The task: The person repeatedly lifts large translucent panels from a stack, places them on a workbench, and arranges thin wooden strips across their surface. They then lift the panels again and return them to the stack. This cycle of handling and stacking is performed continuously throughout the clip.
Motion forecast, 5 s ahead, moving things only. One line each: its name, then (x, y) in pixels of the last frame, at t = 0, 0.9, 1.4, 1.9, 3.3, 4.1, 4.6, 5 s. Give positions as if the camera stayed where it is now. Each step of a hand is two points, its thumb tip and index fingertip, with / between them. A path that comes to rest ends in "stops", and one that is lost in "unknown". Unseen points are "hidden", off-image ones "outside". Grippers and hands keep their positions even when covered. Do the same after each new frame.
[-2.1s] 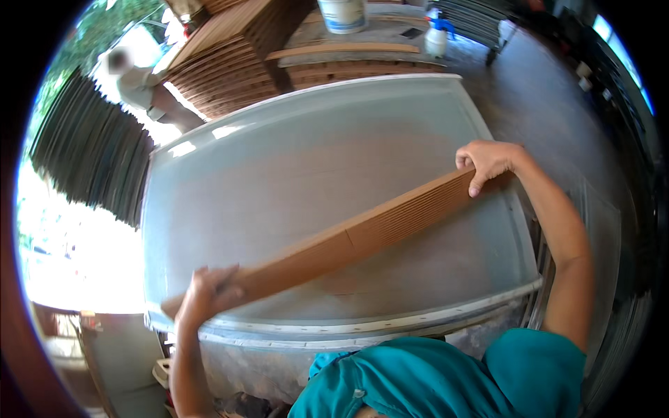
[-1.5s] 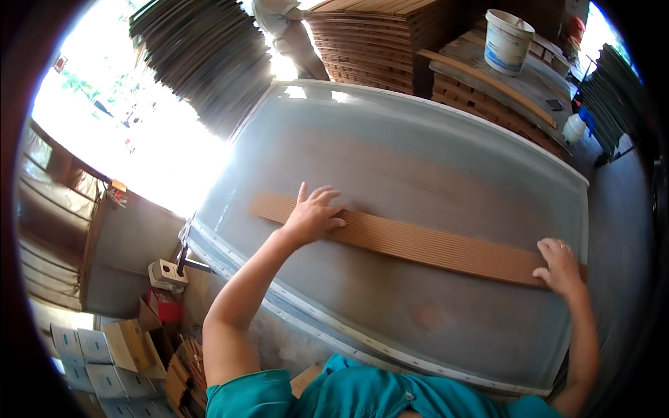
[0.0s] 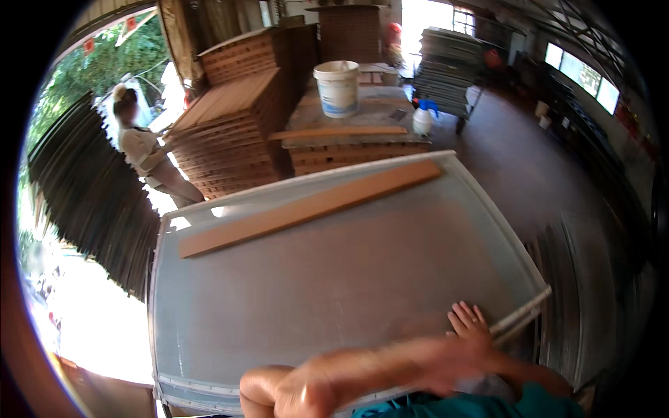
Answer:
left hand: (335, 401)/(433, 333) (566, 361)/(564, 349) (535, 339)/(535, 329) (542, 318)/(543, 310) (443, 398)/(436, 398) (427, 404)/(424, 402) (396, 409)/(396, 407) (392, 378)/(372, 376)
right hand: (450, 335)/(453, 315) (486, 399)/(485, 394) (508, 376)/(503, 372) (539, 346)/(535, 345) (521, 324)/(521, 328) (517, 304)/(515, 308) (521, 253)/(523, 261) (516, 256)/(512, 259)

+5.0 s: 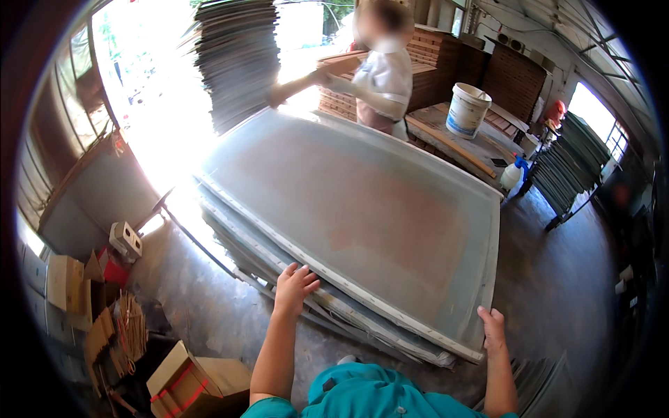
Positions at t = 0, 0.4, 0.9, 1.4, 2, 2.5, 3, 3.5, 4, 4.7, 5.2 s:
grey mesh screen with pale frame: (361, 209) (360, 217) (390, 218) (515, 273) (584, 324) outside hidden outside outside stops
bundle of brown ribbed strips: hidden hidden (332, 260) (332, 260) (332, 260) (332, 260) (332, 260) (332, 260) (332, 260) (308, 253) (320, 260)
left hand: (304, 266)/(299, 263) (292, 244)/(292, 251) (339, 298)/(329, 278) (553, 393)/(560, 359) (573, 348)/(572, 336) (523, 407)/(517, 405) outside outside outside (259, 358)/(256, 350) (269, 232)/(293, 214)
right hand: (481, 308)/(477, 311) (484, 306)/(477, 309) (494, 388)/(485, 387) outside outside outside unknown

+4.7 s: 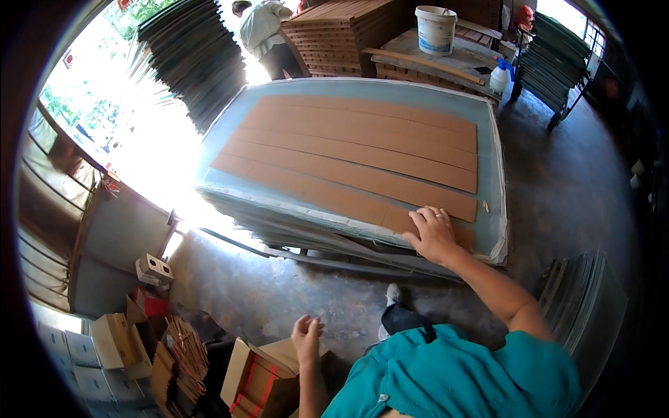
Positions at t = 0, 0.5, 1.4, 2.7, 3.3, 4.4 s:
bundle of brown ribbed strips: (329, 199) (346, 191) (329, 147) (365, 39) stops
left hand: (316, 320)/(310, 314) (285, 190)/(302, 164) (282, 175)/(299, 163) (256, 126)/(272, 109) (247, 160)/(261, 137) (222, 132)/(210, 130)
right hand: (407, 235)/(415, 210) (423, 229)/(419, 199) (439, 214)/(435, 197) (423, 152)/(414, 128) (404, 198)/(413, 154) (481, 142)/(485, 140)

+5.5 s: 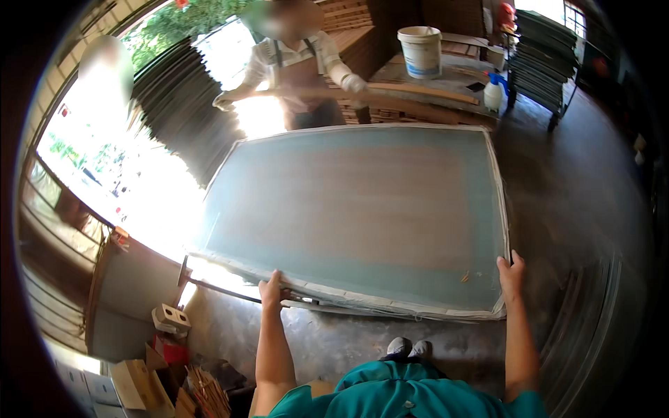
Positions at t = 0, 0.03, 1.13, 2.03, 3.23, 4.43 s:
grey-green mesh screen with worn frame: (361, 209) (355, 211) (502, 255) (572, 268) (605, 382) (622, 317)
left hand: (275, 273)/(276, 280) (275, 273)/(276, 280) (333, 237)/(343, 207) (622, 192)/(616, 185) (619, 341)/(616, 340) (463, 386)/(454, 377)
right hand: (498, 259)/(509, 251) (500, 259)/(510, 250) (554, 352)/(543, 350) (548, 390)/(535, 392) unknown

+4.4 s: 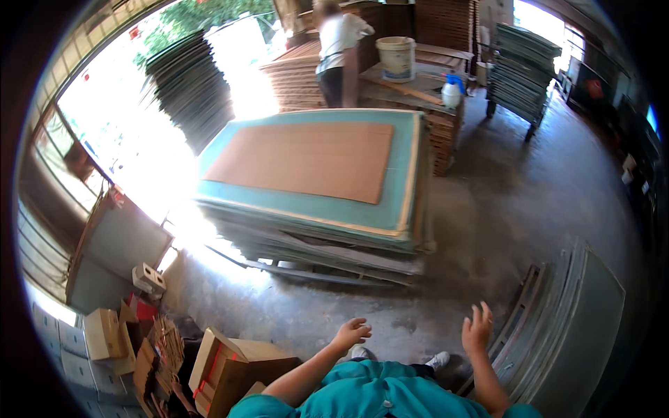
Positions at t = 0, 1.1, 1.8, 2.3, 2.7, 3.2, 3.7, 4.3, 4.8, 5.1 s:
bundle of brown ribbed strips: (287, 183) (271, 180) (279, 178) (269, 186) (270, 190) (270, 190) (270, 190) (299, 195) stops
left hand: (370, 328)/(367, 322) (255, 204)/(250, 194) (258, 176)/(267, 162) (251, 172)/(259, 157) (248, 167)/(256, 158) (257, 149)/(266, 139) (241, 145)/(250, 135) (228, 183)/(239, 167) (235, 166)/(236, 155) (236, 164)/(235, 156)
right hand: (469, 322)/(476, 310) (342, 205)/(340, 184) (353, 191)/(351, 169) (336, 181)/(343, 167) (354, 174)/(349, 157) (367, 153)/(359, 138) (363, 154)/(357, 137) (350, 202)/(345, 175) (388, 176)/(404, 187) (382, 200)/(385, 176)

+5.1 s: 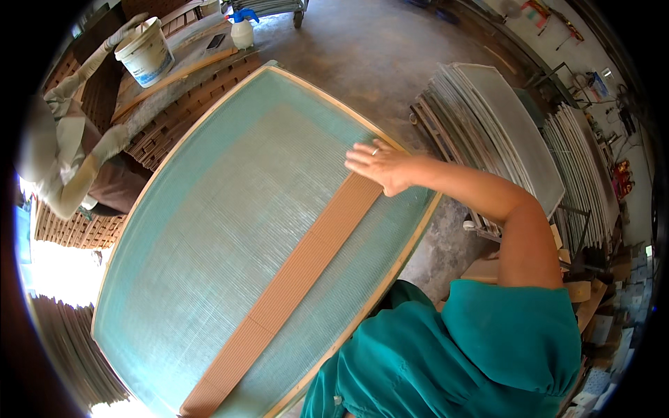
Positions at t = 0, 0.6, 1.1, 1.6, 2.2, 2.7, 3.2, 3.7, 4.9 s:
green mesh screen with wooden frame: (251, 240) (251, 240) (251, 240) (254, 245) (240, 250) (223, 262) (237, 265) (263, 181) (505, 135)
bundle of brown ribbed strips: (287, 287) (214, 234) (190, 211) (190, 211) (190, 211) (190, 211) hidden hidden hidden
left hand: (190, 366)/(169, 359) (139, 354)/(129, 352) (164, 391)/(161, 390) outside (353, 365)/(337, 370) (313, 366)/(314, 358) (324, 393)/(315, 384) (463, 361)/(445, 335) (507, 134)/(501, 136)
right hand: (386, 182)/(356, 157) (305, 132)/(288, 123) (378, 156)/(375, 130) (424, 172)/(424, 164) (417, 183)/(414, 170) (400, 163)/(406, 157) (442, 154)/(434, 162) (502, 186)/(487, 188) (552, 234)/(546, 235)

